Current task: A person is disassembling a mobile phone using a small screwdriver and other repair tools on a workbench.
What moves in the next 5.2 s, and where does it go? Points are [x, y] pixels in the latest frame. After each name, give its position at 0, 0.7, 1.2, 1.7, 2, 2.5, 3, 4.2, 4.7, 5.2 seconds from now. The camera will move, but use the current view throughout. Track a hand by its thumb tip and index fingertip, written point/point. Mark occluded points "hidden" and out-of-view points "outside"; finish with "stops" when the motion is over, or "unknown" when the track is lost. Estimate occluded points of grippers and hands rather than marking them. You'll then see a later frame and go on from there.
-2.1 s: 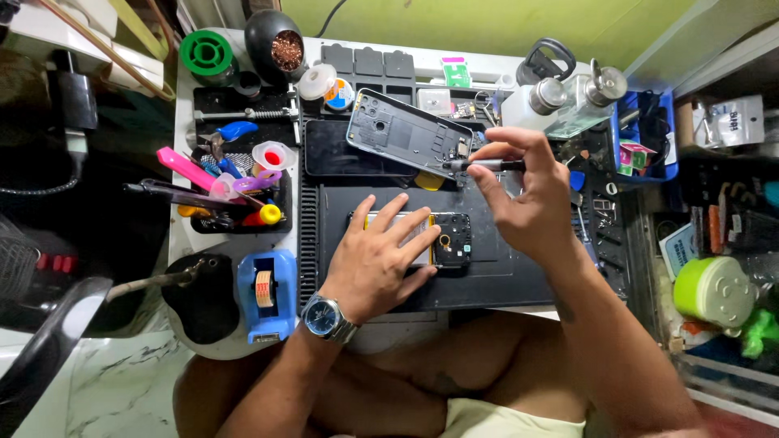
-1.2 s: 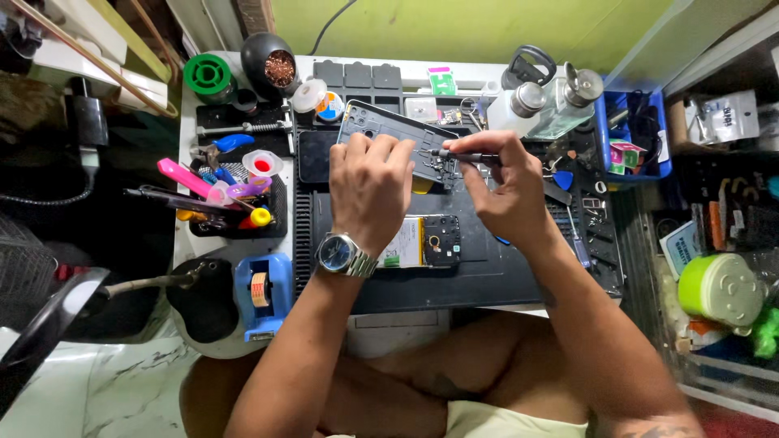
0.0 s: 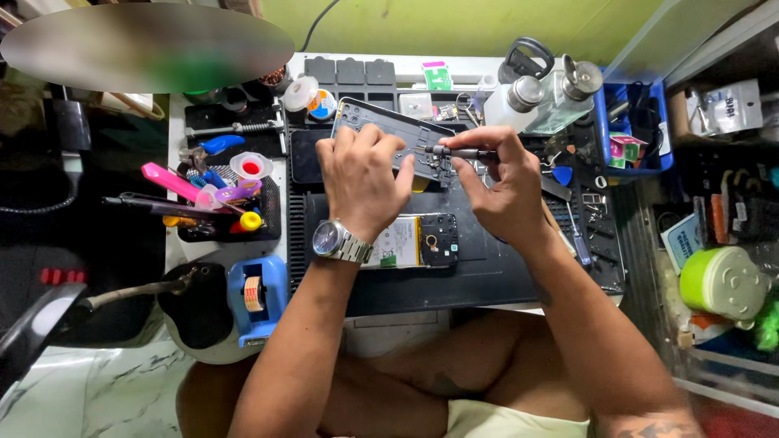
small black and silver screwdriver: [467, 153] [479, 157] [485, 222] [479, 219] [478, 219] [479, 220] [480, 221] [481, 221] [481, 223] [449, 227]
left hand: [411, 157]/[402, 151] [390, 150]/[394, 151] [431, 254]/[422, 223] [428, 262]/[419, 229] [426, 262]/[419, 229] [426, 263]/[422, 235] [426, 263]/[423, 244] [425, 265]/[426, 242] [425, 264]/[426, 242] [426, 265]/[419, 232]
right hand: [451, 157]/[458, 143] [464, 160]/[477, 147] [475, 216]/[490, 196] [471, 209]/[486, 190] [471, 209]/[484, 190] [471, 209]/[484, 191] [472, 213]/[484, 194] [475, 217]/[486, 198] [468, 222]/[479, 203] [438, 226]/[436, 226]

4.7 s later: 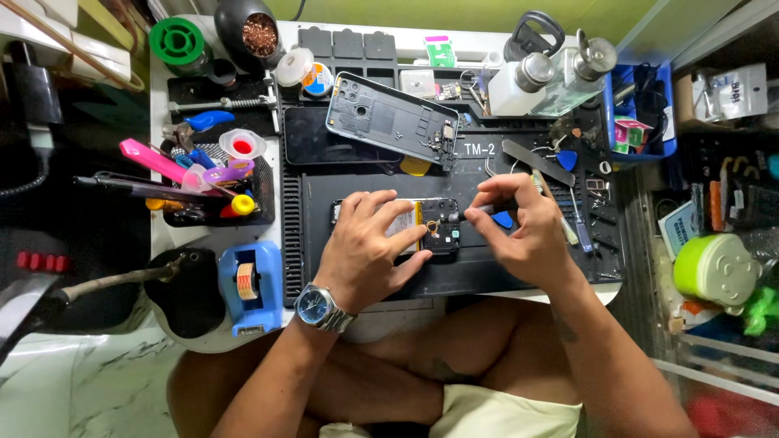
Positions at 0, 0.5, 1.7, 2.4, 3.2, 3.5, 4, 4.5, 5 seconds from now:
small black and silver screwdriver: [482, 211] [450, 214] [438, 214] [436, 214] [437, 214] [439, 213] [443, 212] [484, 157] [470, 138]
right hand: [469, 209]/[481, 189] [438, 213]/[437, 213] [439, 208]/[433, 208] [431, 212]/[427, 205] [437, 214]/[410, 196] [437, 214]/[418, 200] [440, 212]/[408, 181] [484, 165]/[488, 115] [468, 143]/[469, 101]

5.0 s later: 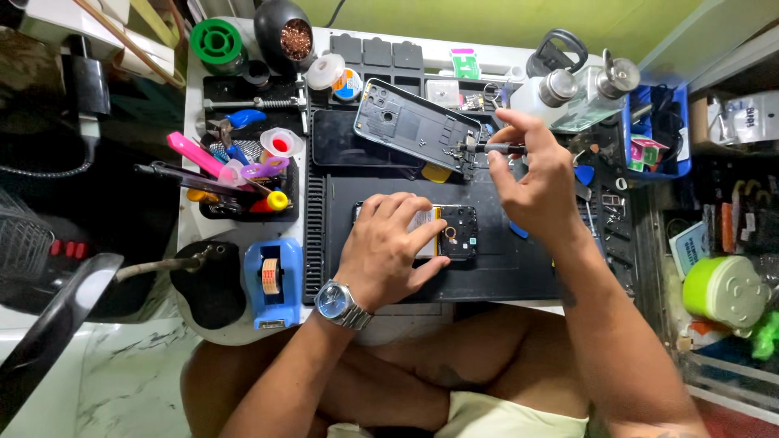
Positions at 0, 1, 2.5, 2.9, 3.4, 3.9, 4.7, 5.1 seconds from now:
small black and silver screwdriver: [497, 147] [514, 151] [499, 246] [500, 249] [498, 248] stops
left hand: [443, 259]/[442, 224] [451, 155]/[441, 143] [437, 258]/[441, 232] [438, 259]/[439, 233] [436, 257]/[439, 233] [437, 258]/[439, 239] stops
right hand: [494, 152]/[498, 112] [516, 158]/[529, 121] [504, 254]/[510, 222] [505, 256]/[509, 226] [511, 240]/[515, 226] [510, 234]/[510, 222] stops

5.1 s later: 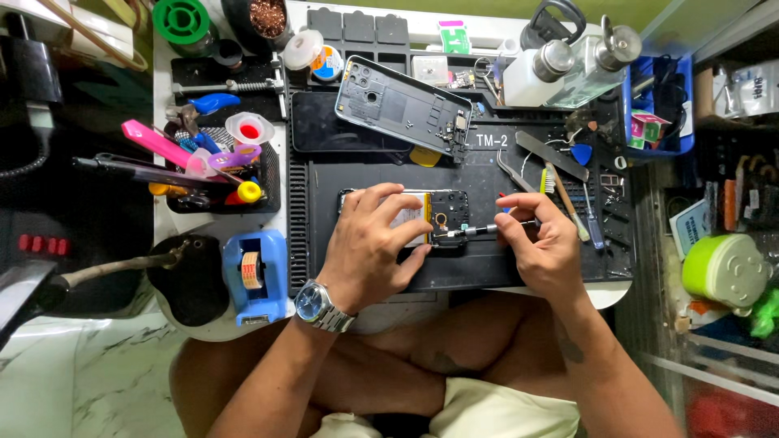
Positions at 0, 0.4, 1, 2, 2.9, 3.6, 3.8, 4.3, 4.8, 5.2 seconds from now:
small black and silver screwdriver: [487, 229] [487, 228] [490, 232] [490, 235] [461, 228] [451, 227] [450, 227] [453, 227] [451, 228] [446, 227]
right hand: [501, 215]/[502, 202] [501, 215]/[501, 203] [501, 219]/[504, 205] [497, 227]/[504, 210] [463, 221]/[445, 215] [452, 223]/[427, 210] [460, 220]/[431, 208] [458, 228]/[428, 209] [456, 227]/[437, 220] [452, 219]/[421, 201]

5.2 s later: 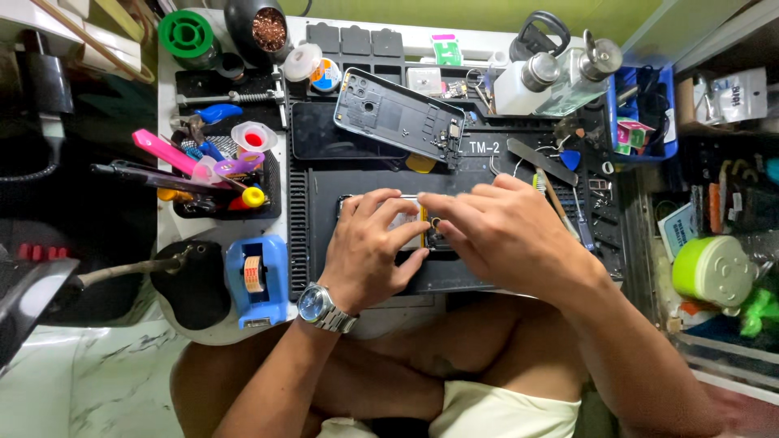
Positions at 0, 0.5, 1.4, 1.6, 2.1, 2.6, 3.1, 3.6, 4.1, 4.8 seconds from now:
small black and silver screwdriver: [443, 229] [442, 230] [443, 229] [455, 224] [476, 139] [478, 143] [490, 223] [485, 226] stops
right hand: [449, 221]/[418, 204] [440, 227]/[428, 219] [446, 233]/[423, 213] [447, 228]/[437, 210] [478, 144]/[483, 121] [483, 144]/[489, 122] [498, 216]/[507, 190] [491, 218]/[496, 193] [489, 218]/[494, 194] [483, 230]/[488, 201]

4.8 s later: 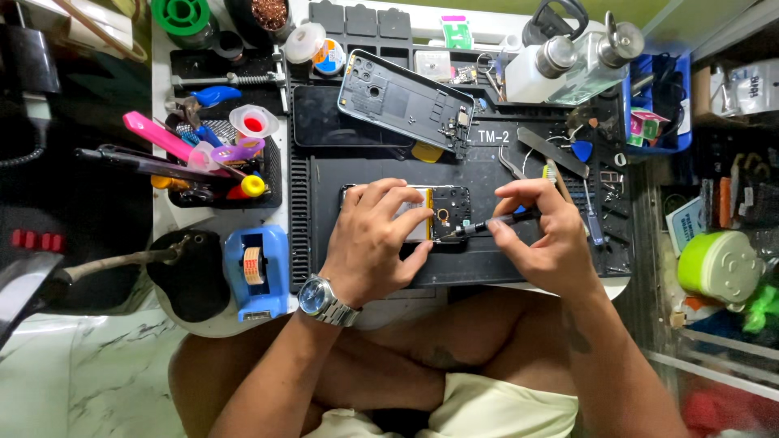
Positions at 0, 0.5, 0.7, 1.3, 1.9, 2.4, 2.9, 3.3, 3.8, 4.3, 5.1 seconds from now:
small black and silver screwdriver: [492, 223] [491, 225] [490, 226] [488, 231] [487, 230] [486, 232] [462, 228] [458, 230] stops
right hand: [491, 223]/[498, 193] [490, 221]/[496, 198] [489, 221]/[496, 199] [484, 232]/[487, 209] [481, 233]/[480, 207] [474, 236]/[475, 215] [468, 224]/[437, 215] [463, 228]/[432, 213] [458, 221]/[433, 210] [449, 230]/[433, 209] [456, 220]/[429, 219]

